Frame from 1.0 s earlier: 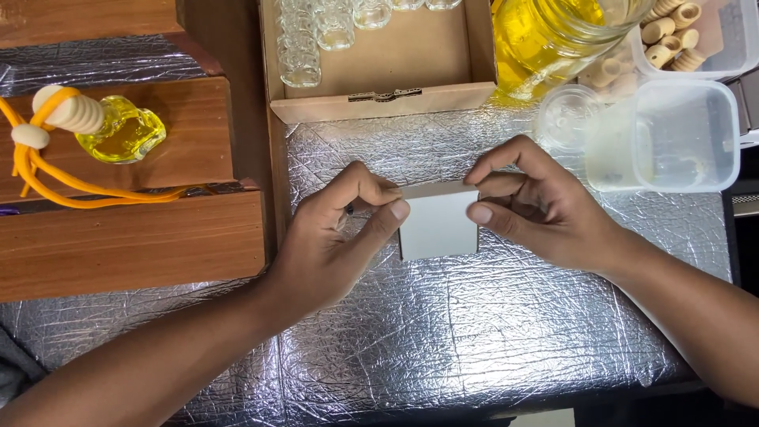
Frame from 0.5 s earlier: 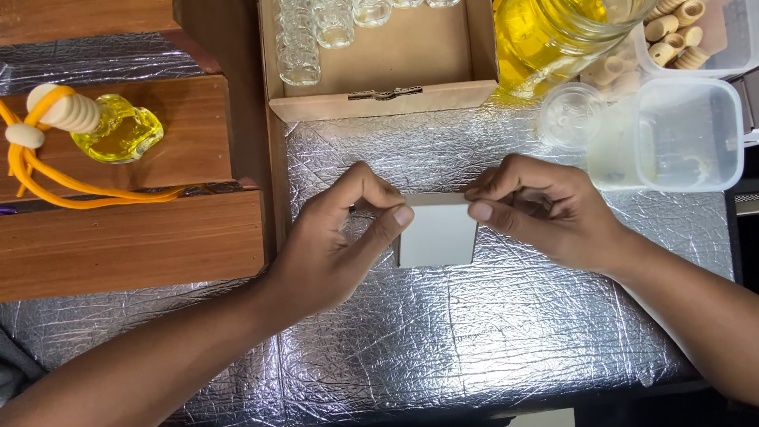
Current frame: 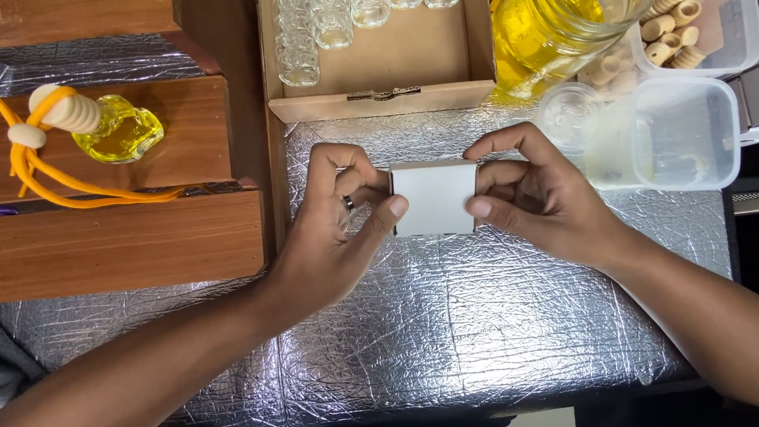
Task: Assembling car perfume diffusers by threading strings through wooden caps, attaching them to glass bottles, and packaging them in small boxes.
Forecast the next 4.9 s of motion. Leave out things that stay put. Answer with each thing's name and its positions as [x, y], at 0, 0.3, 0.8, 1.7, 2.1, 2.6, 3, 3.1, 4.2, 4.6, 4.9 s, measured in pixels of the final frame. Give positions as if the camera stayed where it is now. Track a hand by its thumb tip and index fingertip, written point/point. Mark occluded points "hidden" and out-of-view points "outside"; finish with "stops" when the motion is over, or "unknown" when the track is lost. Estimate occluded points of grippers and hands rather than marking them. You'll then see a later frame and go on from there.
small white cardboard box: [434, 198] [439, 195] [436, 181] [451, 223] [449, 219] [447, 219] [445, 215] [443, 214] [444, 202] [436, 186] [438, 205]
left hand: [400, 206]/[374, 182] [408, 216]/[380, 177] [391, 195]/[389, 172] [440, 282]/[430, 180] [439, 274]/[426, 178] [438, 275]/[426, 176] [432, 274]/[411, 200] [434, 274]/[401, 190] [407, 232]/[425, 209] [402, 230]/[393, 146] [413, 235]/[409, 168]
right hand: [477, 208]/[473, 164] [480, 207]/[490, 156] [471, 240]/[478, 157] [459, 291]/[465, 172] [468, 285]/[462, 168] [465, 287]/[461, 168] [452, 283]/[479, 169] [451, 271]/[469, 181] [485, 224]/[462, 192] [462, 233]/[465, 171] [458, 246]/[467, 164]

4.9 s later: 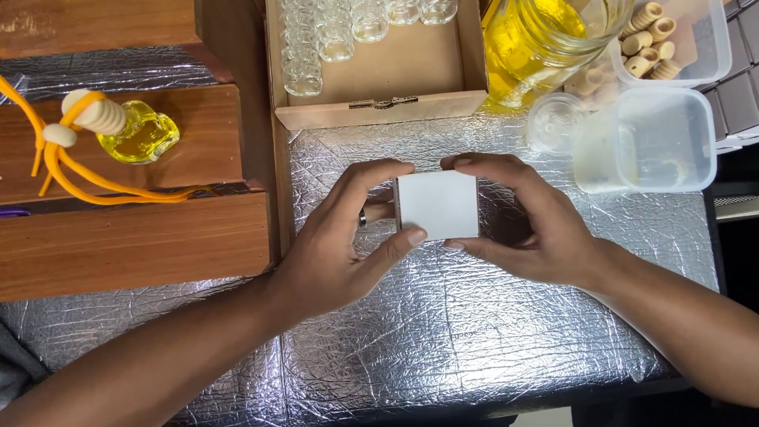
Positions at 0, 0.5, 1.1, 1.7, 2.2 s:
small white cardboard box: [436, 205] [433, 216] [430, 194] [480, 178] outside
left hand: [414, 232]/[409, 170] [400, 218]/[407, 195] [395, 210]/[381, 205] [412, 235]/[418, 207] [431, 256]/[445, 253]
right hand: [456, 246]/[464, 167] [454, 258]/[458, 179] [467, 216]/[450, 184] [475, 238]/[519, 170] outside

